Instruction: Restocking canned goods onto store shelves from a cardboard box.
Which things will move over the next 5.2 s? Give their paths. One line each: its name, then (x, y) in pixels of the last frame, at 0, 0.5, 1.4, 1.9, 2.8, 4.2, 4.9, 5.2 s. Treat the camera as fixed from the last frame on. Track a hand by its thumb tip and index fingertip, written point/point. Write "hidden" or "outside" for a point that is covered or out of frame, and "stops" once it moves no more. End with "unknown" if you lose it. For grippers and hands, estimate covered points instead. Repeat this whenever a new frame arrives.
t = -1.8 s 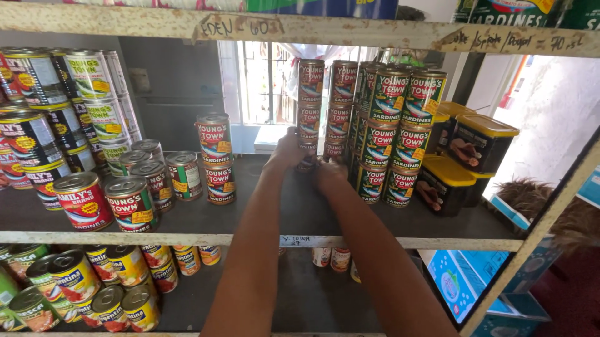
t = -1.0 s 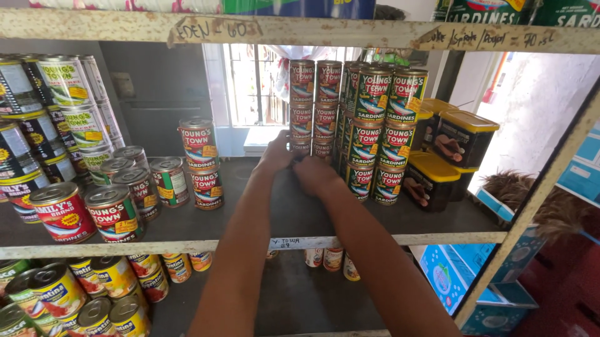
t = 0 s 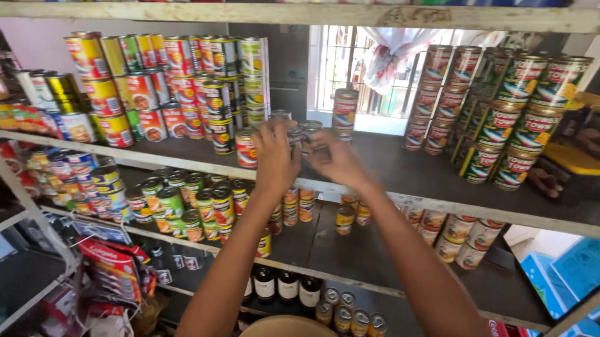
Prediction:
stack of two red sardine cans: (344, 127) (347, 129) (351, 131) (355, 128) (383, 119) (396, 117) stops
red Young's Town sardine can: (300, 137) (333, 116) (358, 68) (364, 66) (392, 66) (407, 65) stops
left hand: (297, 146)/(289, 123) (315, 131)/(299, 105) (348, 144)/(338, 126) (357, 150)/(340, 136) (384, 142)/(370, 127) (319, 142)/(324, 122) (308, 152)/(290, 128) (307, 151)/(285, 126)
right hand: (314, 159)/(311, 139) (324, 126)/(340, 107) (347, 79)/(370, 55) (375, 162)/(370, 156) (400, 170)/(380, 156) (380, 149)/(375, 144) (316, 152)/(327, 123) (326, 137)/(345, 118)

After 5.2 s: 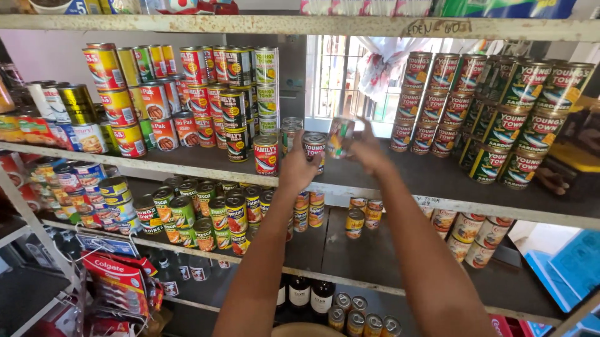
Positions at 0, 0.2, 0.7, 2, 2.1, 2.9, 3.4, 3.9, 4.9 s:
red Young's Town sardine can: (314, 153) (316, 153) (316, 155) (364, 153) (382, 153) (433, 156) (441, 161) (441, 161) hidden
red Young's Town sardine can with green panel: (340, 138) (344, 120) (323, 116) (369, 119) (388, 119) (445, 119) (454, 122) stops
red Young's Town sardine can: (289, 139) (289, 139) (289, 139) (289, 139) (289, 139) (289, 139) (289, 138) (290, 137) (346, 142)
red Young's Town sardine can with green panel: (292, 125) (292, 125) (292, 125) (292, 125) (292, 125) (292, 125) (295, 127) (298, 128) (382, 159)
left hand: (321, 154)/(299, 130) (326, 154)/(307, 131) (327, 156)/(306, 131) (366, 174)/(354, 156) (384, 173)/(369, 155) (424, 174)/(416, 157) (314, 158)/(302, 121) (308, 163)/(291, 128) (349, 146)/(330, 123)
right hand: (339, 140)/(355, 121) (347, 123)/(369, 91) (314, 129)/(331, 96) (355, 161)/(368, 146) (371, 161)/(387, 141) (427, 162)/(446, 145) (332, 132)/(326, 120) (297, 135)/(287, 122) (393, 154)/(396, 139)

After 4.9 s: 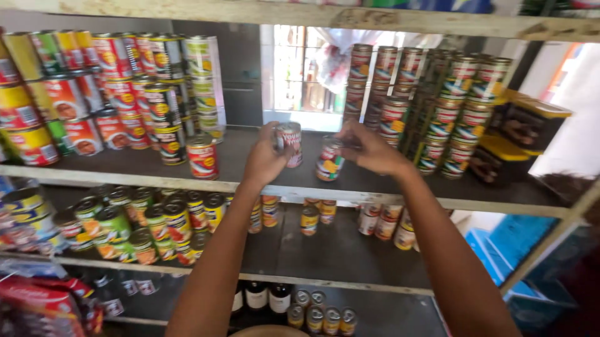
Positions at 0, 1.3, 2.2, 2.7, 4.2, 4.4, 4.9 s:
red Young's Town sardine can: hidden (375, 153) (380, 145) (389, 135) (393, 143) stops
red Young's Town sardine can with green panel: (393, 118) (378, 118) (384, 108) (392, 101) hidden hidden hidden
red Young's Town sardine can: (289, 144) (395, 74) (397, 65) (406, 62) hidden hidden hidden
left hand: (296, 147)/(276, 123) (393, 132)/(362, 114) (379, 141)/(365, 125) (395, 143)/(372, 115) (332, 282)/(327, 251) outside outside
right hand: (339, 154)/(342, 139) (375, 79)/(397, 75) (384, 146)/(397, 136) (379, 176)/(369, 160) (348, 255)/(336, 252) outside outside

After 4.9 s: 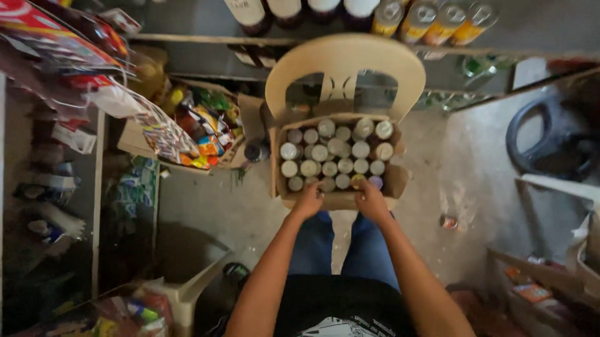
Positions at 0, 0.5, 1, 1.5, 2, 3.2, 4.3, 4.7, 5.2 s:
green Young's Town sardine can: hidden hidden (313, 183) (362, 135) hidden hidden hidden hidden hidden
green Young's Town sardine can: hidden hidden hidden hidden hidden hidden (374, 173) (457, 120) hidden
left hand: (323, 195)/(323, 182) (302, 192)/(297, 182) (294, 181)/(303, 181) (355, 140)/(349, 120) unknown
right hand: (358, 192)/(353, 181) (310, 174)/(299, 154) (321, 169)/(320, 160) (353, 158)/(364, 118) unknown

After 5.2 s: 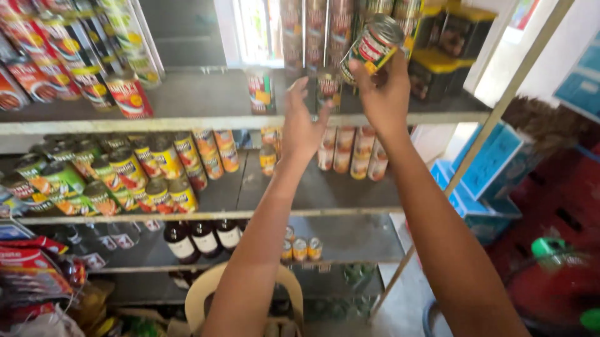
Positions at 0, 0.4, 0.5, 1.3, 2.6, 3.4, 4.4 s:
green Young's Town sardine can: (328, 92) (327, 91) (326, 94) (343, 92) (417, 90) stops
green Young's Town sardine can: (372, 50) (332, 46) (329, 50) (347, 51) (426, 47) stops
left hand: (326, 102)/(304, 79) (337, 105)/(311, 86) (337, 105)/(312, 85) (342, 112)/(327, 100) (387, 109)/(376, 83) outside outside
right hand: (354, 62)/(371, 43) (318, 59)/(340, 49) (317, 63)/(339, 48) (339, 102)/(344, 83) (405, 112)/(433, 89) outside outside

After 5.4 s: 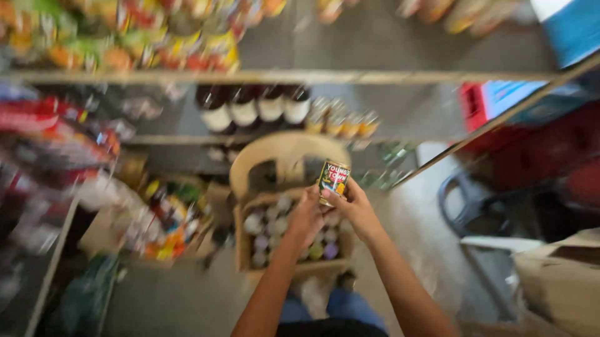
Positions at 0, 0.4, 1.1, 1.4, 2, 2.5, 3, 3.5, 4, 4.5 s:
green Young's Town sardine can: (334, 183) outside outside outside outside hidden hidden hidden hidden hidden
white Young's Town can: hidden hidden hidden hidden hidden hidden hidden hidden (295, 224) (325, 135)
left hand: (312, 188)/(323, 184) outside outside outside outside (396, 162)/(400, 145) (309, 242)/(308, 236) (291, 247)/(290, 245) (270, 224)/(291, 222) (303, 133)/(309, 135)
right hand: (328, 192)/(329, 174) outside outside outside outside (401, 158)/(404, 136) (332, 251)/(329, 239) (296, 215)/(284, 204) (298, 214)/(291, 207) (320, 148)/(320, 130)

